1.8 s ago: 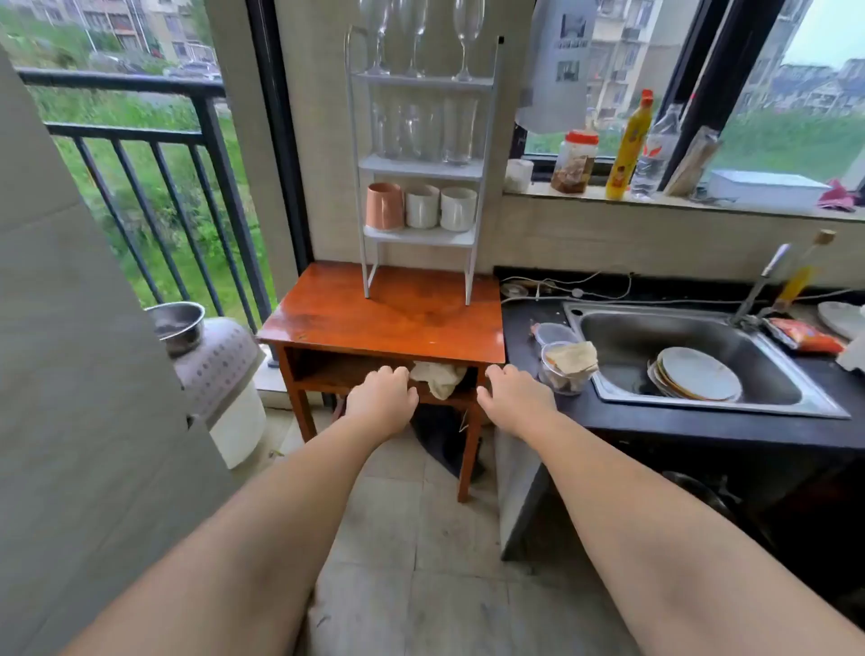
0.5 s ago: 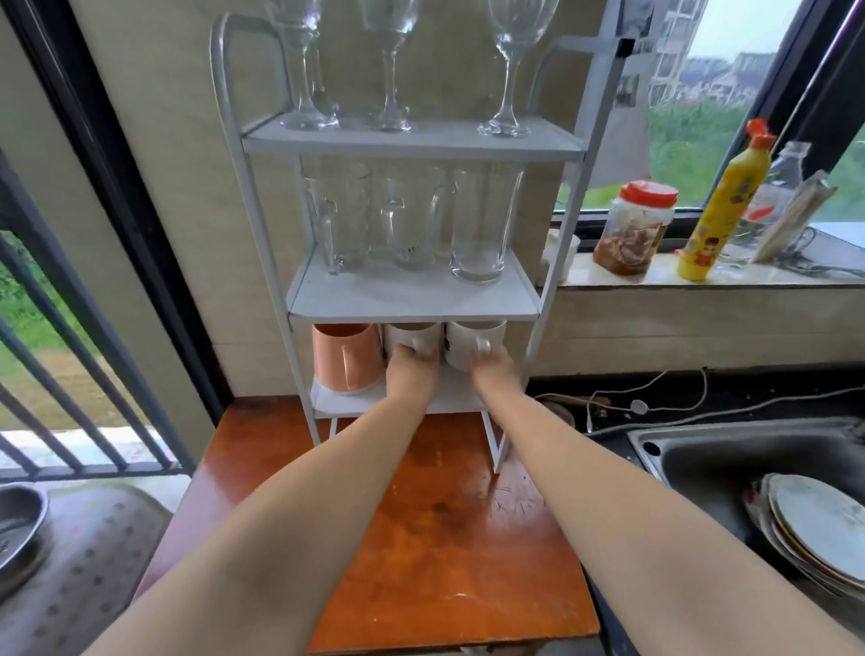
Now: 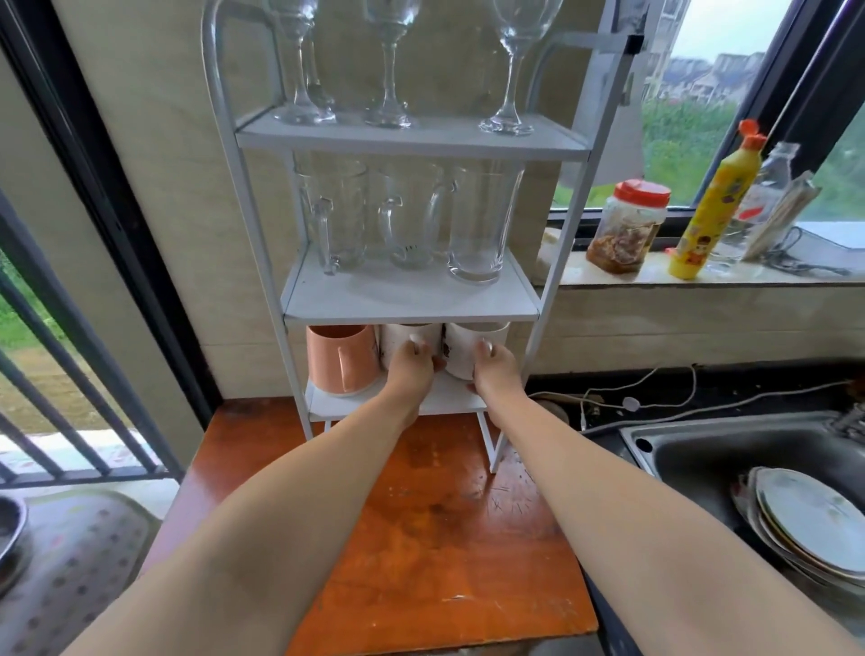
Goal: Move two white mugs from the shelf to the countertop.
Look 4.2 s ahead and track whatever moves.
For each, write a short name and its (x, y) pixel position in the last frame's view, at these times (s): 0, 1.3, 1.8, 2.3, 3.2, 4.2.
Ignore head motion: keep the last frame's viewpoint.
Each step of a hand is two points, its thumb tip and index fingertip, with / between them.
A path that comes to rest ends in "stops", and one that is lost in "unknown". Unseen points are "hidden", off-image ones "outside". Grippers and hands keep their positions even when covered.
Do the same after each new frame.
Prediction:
plain white mug: (409, 342) outside hidden hidden hidden hidden
white mug with purple print: (474, 345) outside hidden hidden hidden hidden
left hand: (423, 343)/(437, 351) (641, 567)/(663, 626) outside unknown
right hand: (482, 337)/(467, 348) (808, 587)/(831, 651) outside unknown

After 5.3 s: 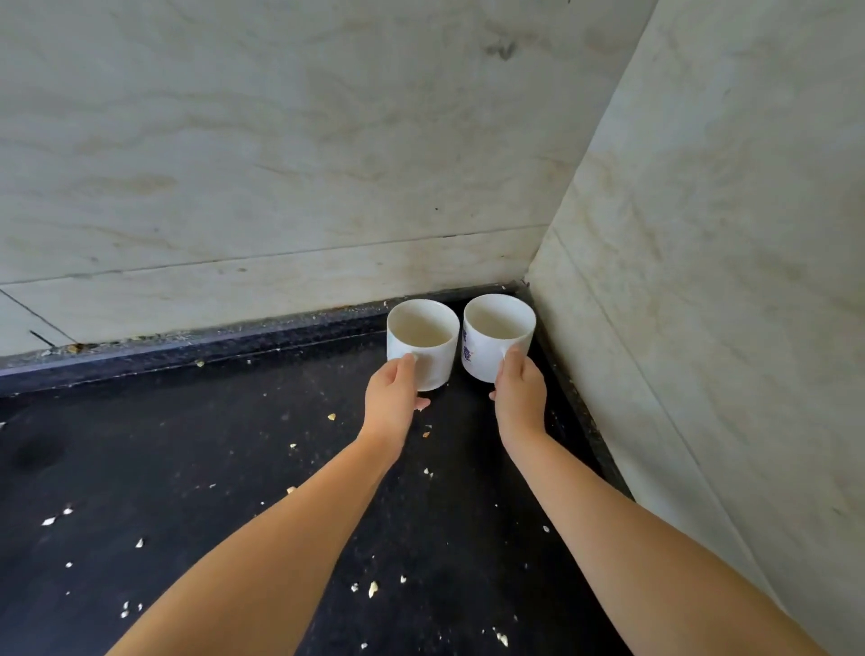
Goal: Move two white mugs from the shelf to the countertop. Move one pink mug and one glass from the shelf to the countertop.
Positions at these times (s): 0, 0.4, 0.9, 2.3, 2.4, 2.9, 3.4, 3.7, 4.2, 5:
plain white mug: (422, 342) (424, 323) (418, 329) hidden hidden hidden hidden hidden hidden hidden
left hand: (407, 357)/(423, 374) (408, 353)/(424, 374) (404, 353)/(408, 364) unknown

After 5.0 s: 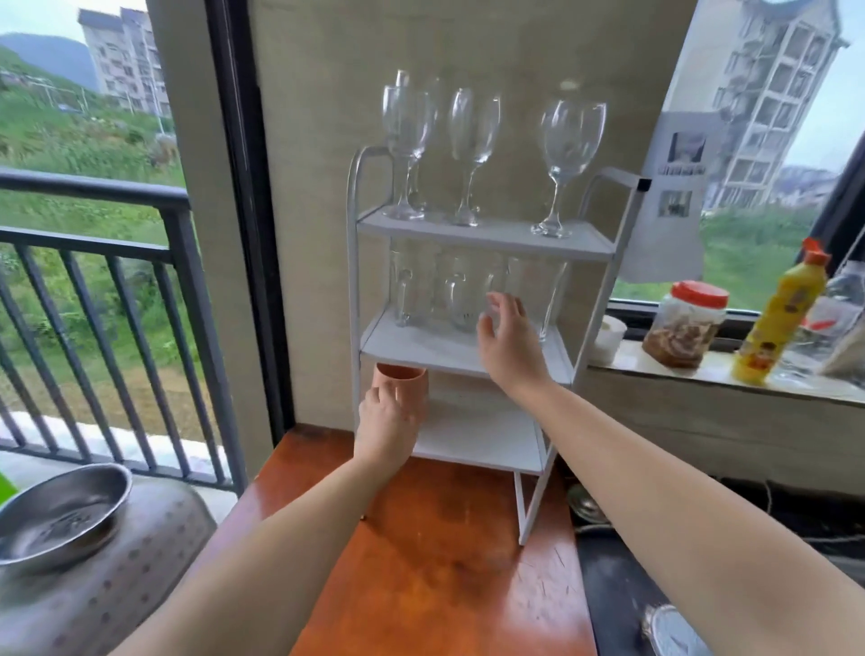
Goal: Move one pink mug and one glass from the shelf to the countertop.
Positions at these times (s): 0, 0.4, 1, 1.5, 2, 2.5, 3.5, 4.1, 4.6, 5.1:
pink mug: (401, 384) (400, 392) (401, 399) (415, 406) (417, 485) outside hidden hidden hidden hidden
tall smooth glass mug: (537, 298) (529, 304) (517, 294) (518, 307) (554, 416) outside hidden hidden hidden hidden
left hand: (405, 400)/(391, 384) (412, 381)/(403, 380) (399, 396)/(391, 395) (399, 398)/(397, 407) (394, 473)/(389, 486) outside unknown
right hand: (484, 313)/(488, 295) (481, 294)/(493, 282) (505, 285)/(495, 293) (537, 285)/(521, 309) (599, 389)/(569, 422) outside unknown

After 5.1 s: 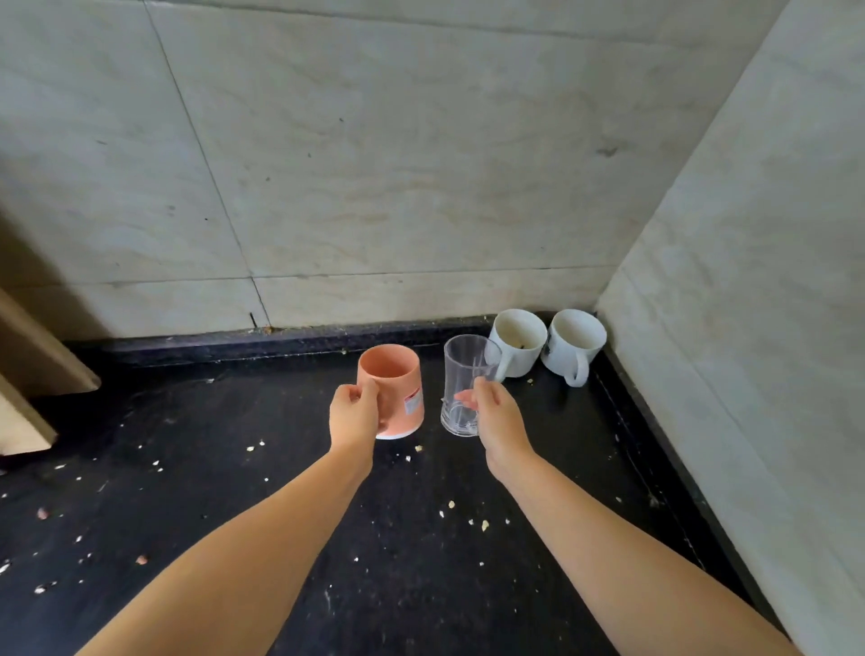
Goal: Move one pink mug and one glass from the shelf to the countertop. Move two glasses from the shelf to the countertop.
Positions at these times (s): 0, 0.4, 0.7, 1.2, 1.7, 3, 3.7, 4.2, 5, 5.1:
pink mug: (392, 390) (401, 357) (403, 352) (398, 356) (398, 356) hidden hidden hidden hidden hidden
tall smooth glass mug: (468, 384) (459, 335) (458, 332) (460, 334) (460, 334) hidden hidden hidden hidden hidden
left hand: (368, 381)/(372, 395) (382, 352)/(384, 363) (384, 350)/(386, 362) (373, 358)/(373, 363) (332, 400)/(336, 395) unknown
right hand: (478, 382)/(458, 394) (467, 345)/(446, 353) (462, 350)/(444, 354) (469, 356)/(468, 365) (418, 381)/(422, 367) unknown

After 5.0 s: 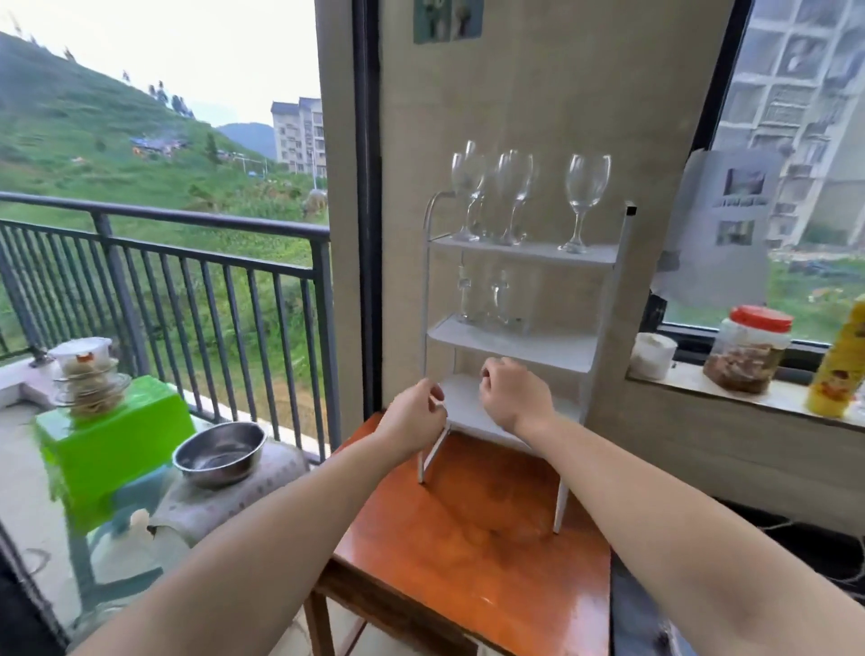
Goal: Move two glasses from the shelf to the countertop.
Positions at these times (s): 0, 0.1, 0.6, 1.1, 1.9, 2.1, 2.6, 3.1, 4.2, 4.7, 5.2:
patterned glass mug: (472, 293) (472, 293) (472, 293) (472, 287) (457, 302) (440, 318) (497, 540) outside hidden hidden hidden
ribbed glass mug: (508, 299) (508, 299) (508, 299) (517, 290) (525, 314) (521, 340) (586, 607) hidden hidden hidden hidden
left hand: (440, 403)/(441, 397) (452, 369)/(453, 361) (464, 306)/(452, 295) (483, 286)/(490, 303) (459, 293)/(461, 308) (445, 316)/(445, 328) (487, 531)/(477, 562) outside unknown
right hand: (487, 373)/(487, 375) (489, 345)/(489, 343) (500, 298)/(499, 300) (507, 289)/(502, 297) (539, 298)/(527, 313) (538, 334)/(528, 351) (621, 605)/(606, 647) unknown

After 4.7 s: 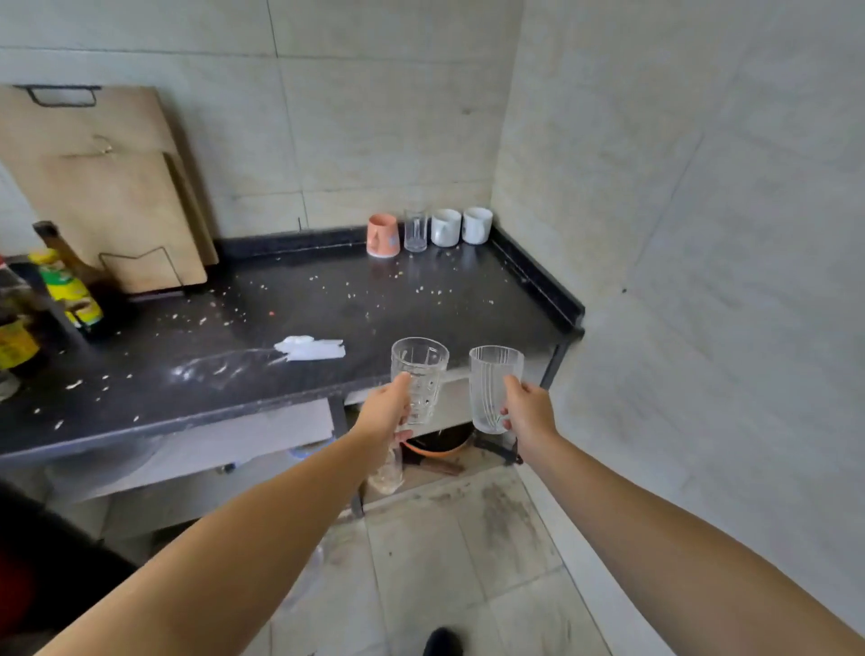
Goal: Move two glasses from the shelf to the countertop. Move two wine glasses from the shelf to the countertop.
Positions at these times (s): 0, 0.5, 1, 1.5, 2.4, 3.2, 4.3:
patterned glass mug: (419, 379) (432, 267) (460, 236) (466, 233) (467, 235) (467, 235) hidden
ribbed glass mug: (495, 388) (493, 277) (499, 241) (497, 230) (497, 233) (497, 233) hidden
left hand: (408, 377)/(411, 398) (426, 267)/(426, 275) (453, 240)/(452, 243) (461, 241)/(462, 242) (450, 238)/(454, 247) (353, 291)/(350, 298) unknown
right hand: (509, 382)/(508, 400) (502, 272)/(501, 280) (505, 240)/(502, 248) (500, 233)/(493, 240) (500, 237)/(497, 248) (391, 279)/(380, 269) unknown

